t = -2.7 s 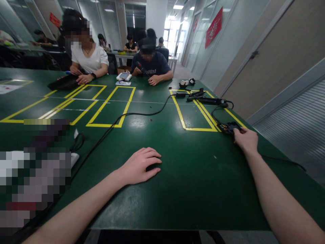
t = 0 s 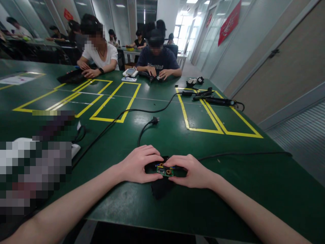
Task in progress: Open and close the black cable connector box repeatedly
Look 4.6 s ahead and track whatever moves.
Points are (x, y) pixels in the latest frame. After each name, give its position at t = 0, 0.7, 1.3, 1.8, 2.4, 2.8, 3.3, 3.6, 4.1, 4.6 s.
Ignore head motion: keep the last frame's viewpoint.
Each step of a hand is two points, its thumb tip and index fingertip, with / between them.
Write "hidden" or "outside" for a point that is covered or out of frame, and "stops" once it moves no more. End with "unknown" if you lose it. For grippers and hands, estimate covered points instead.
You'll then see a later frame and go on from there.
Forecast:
circuit board with black power cable: (165, 170) (166, 164) (167, 162) (168, 161) (166, 162) (166, 160) (165, 158) (164, 155) (164, 154) (164, 152)
black connector box base: (161, 188) (161, 188) (161, 188) (161, 188) (164, 180) (166, 165) stops
black connector box lid: (166, 159) (167, 157) (165, 156) (165, 155) (164, 153) (162, 148) (165, 144) stops
left hand: (163, 176)/(165, 162) (159, 182)/(169, 160) (159, 170)/(166, 156) (160, 171)/(166, 156) (161, 185)/(168, 151) (160, 170)/(164, 152) (156, 157)/(162, 152) (154, 154)/(158, 150) (154, 152)/(158, 145) (159, 156)/(157, 145)
right hand: (169, 177)/(163, 169) (170, 171)/(167, 163) (172, 169)/(170, 163) (172, 168)/(173, 163) (169, 169)/(168, 164) (171, 168)/(165, 156) (170, 166)/(165, 155) (173, 163)/(166, 152) (173, 161)/(169, 147) (172, 159)/(169, 147)

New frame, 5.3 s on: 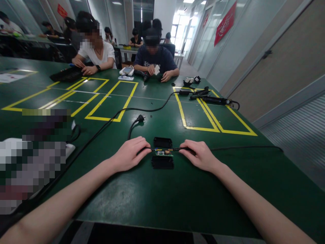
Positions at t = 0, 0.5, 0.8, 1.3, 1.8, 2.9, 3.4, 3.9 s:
circuit board with black power cable: (163, 152) (163, 160) (163, 157) (163, 156) (163, 155) (163, 159) stops
black connector box lid: (163, 142) (163, 142) (163, 142) (163, 142) (163, 142) (165, 148) (163, 149) (164, 151)
left hand: (151, 149)/(149, 152) (150, 157)/(149, 159) (150, 155)/(149, 156) (153, 154)/(151, 156) (152, 153)/(156, 148) (153, 164)/(157, 148) (154, 164)/(155, 147) (154, 163)/(159, 147)
right hand: (179, 150)/(179, 153) (176, 157)/(179, 160) (176, 151)/(180, 159) (173, 152)/(180, 159) (174, 151)/(168, 141) (174, 149)/(168, 145) (173, 152)/(167, 147) (172, 156)/(167, 152)

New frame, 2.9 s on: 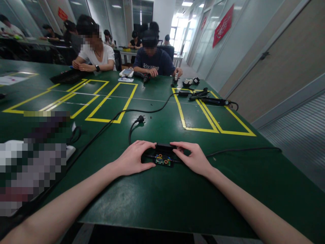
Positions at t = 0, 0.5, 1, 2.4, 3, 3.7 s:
black connector box lid: (164, 149) (163, 150) (163, 152) (161, 158) stops
left hand: (153, 165)/(157, 149) (154, 165)/(155, 148) (153, 164)/(159, 148) (152, 164)/(160, 154) (160, 166)/(159, 159) (160, 165)/(164, 154)
right hand: (173, 150)/(167, 146) (173, 153)/(167, 149) (172, 157)/(167, 153) (167, 165)/(165, 160) (165, 167)/(163, 159) (166, 167)/(161, 156)

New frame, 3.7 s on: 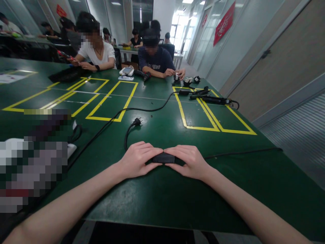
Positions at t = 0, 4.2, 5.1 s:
black connector box lid: (164, 157) hidden (158, 149)
left hand: (161, 163)/(165, 152) (160, 167)/(163, 166) (160, 177)/(165, 150)

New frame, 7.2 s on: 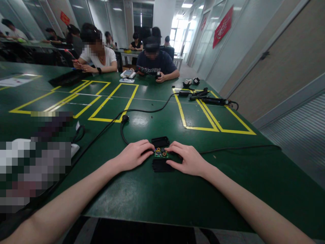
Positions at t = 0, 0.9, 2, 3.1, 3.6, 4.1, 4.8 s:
circuit board with black power cable: (161, 153) (162, 154) (164, 147) (162, 164) stops
black connector box lid: (160, 142) (160, 142) (160, 142) (160, 142) (160, 142) (163, 142) (161, 150)
left hand: (152, 152)/(154, 153) (157, 165)/(156, 153) (148, 144)/(149, 145) (155, 171)/(157, 154) (156, 168)/(155, 157) (154, 152)/(159, 142) (153, 152)/(161, 140)
right hand: (167, 160)/(164, 152) (169, 160)/(162, 144) (187, 148)/(193, 158) (182, 166)/(182, 168) (176, 161)/(174, 160) (170, 147)/(160, 135) (168, 154)/(161, 148)

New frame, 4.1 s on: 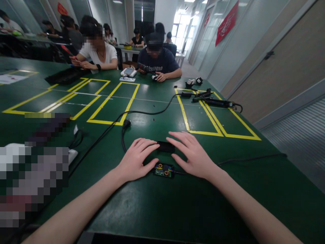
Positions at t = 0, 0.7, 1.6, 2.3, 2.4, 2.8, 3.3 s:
black connector box base: (164, 171) (164, 171) (163, 176) (165, 172) (164, 168) (163, 162) (163, 164)
black connector box lid: (166, 147) (163, 155) (164, 168) (165, 167) (164, 163) (163, 158) (163, 160)
left hand: (156, 158)/(161, 147) (155, 158)/(163, 145) (160, 179)/(165, 164) (161, 171)/(159, 164) (160, 169)/(159, 160) (158, 162)/(159, 155) (162, 164)/(158, 160)
right hand: (173, 153)/(163, 141) (171, 160)/(164, 154) (172, 177)/(165, 167) (166, 175)/(159, 166) (168, 171)/(158, 161) (165, 163)/(162, 157) (163, 166)/(162, 160)

